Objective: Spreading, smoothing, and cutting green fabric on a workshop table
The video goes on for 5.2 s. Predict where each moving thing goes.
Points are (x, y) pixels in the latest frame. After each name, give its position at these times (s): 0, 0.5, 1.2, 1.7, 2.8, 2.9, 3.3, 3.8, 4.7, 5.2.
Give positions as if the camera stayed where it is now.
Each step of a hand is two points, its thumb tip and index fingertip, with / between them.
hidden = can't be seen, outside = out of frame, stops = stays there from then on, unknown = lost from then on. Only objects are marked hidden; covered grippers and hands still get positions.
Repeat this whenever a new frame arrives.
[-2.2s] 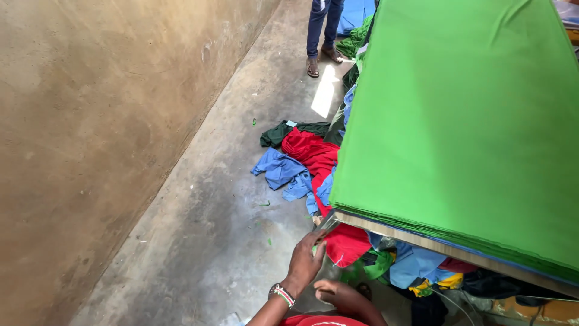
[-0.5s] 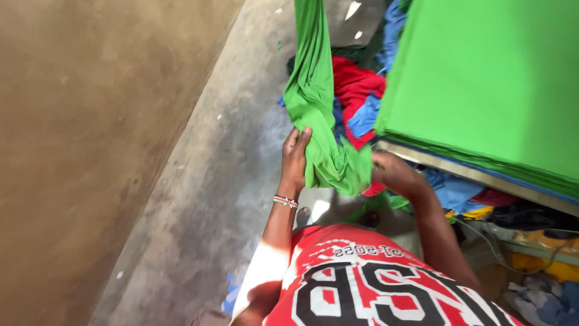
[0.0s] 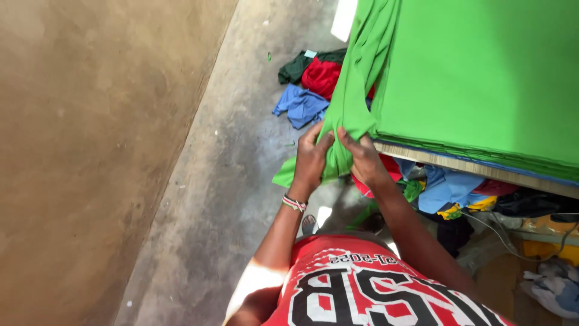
green fabric sheet: (351, 95) (342, 86) (333, 63) (326, 85) (335, 92) (337, 94) (343, 92) (345, 88) (360, 83) (347, 81)
left hand: (333, 133)/(334, 117) (309, 126)/(309, 111) (252, 103)/(247, 102) (269, 133)/(272, 124) (294, 150)/(299, 143) (284, 147)/(288, 139) (260, 150)/(262, 145) (274, 146)/(277, 147) (270, 151)/(274, 151) (301, 156)/(302, 163)
right hand: (339, 124)/(336, 123) (386, 129)/(382, 143) (437, 127)/(441, 130) (398, 156)/(394, 151) (407, 170)/(407, 174) (415, 170)/(416, 174) (440, 167)/(439, 169) (433, 173)/(434, 179) (443, 161)/(442, 165) (394, 172)/(393, 173)

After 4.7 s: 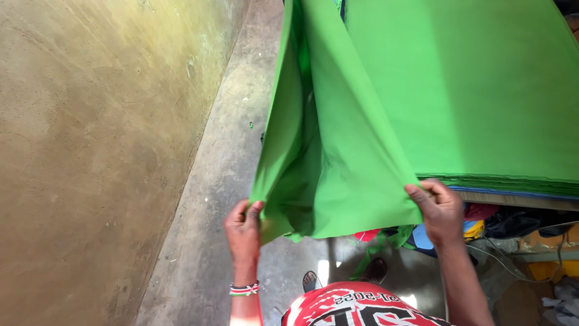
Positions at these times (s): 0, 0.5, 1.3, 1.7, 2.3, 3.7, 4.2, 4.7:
green fabric sheet: (327, 136) (316, 135) (317, 142) (324, 145) (328, 141) (152, 96) (210, 84) (385, 86)
left hand: (257, 203)/(260, 203) (285, 203)/(287, 209) (329, 197)/(335, 198) stops
right hand: (410, 189)/(411, 193) (369, 204)/(369, 206) (340, 205)/(342, 199) (339, 204)/(339, 202) (338, 206)/(335, 208) (306, 238)/(294, 238) (382, 188)/(383, 194) outside

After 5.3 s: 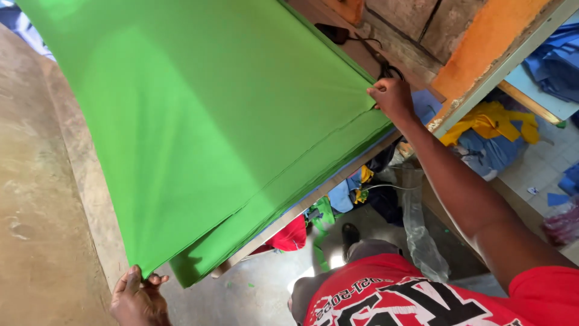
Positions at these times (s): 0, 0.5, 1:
green fabric sheet: (208, 104) (222, 119) (227, 141)
left hand: (134, 271)/(133, 273) (169, 261)/(166, 265) (174, 271)/(172, 274)
right hand: (369, 90)/(374, 93) (378, 90)/(386, 88) (390, 102)/(398, 103)

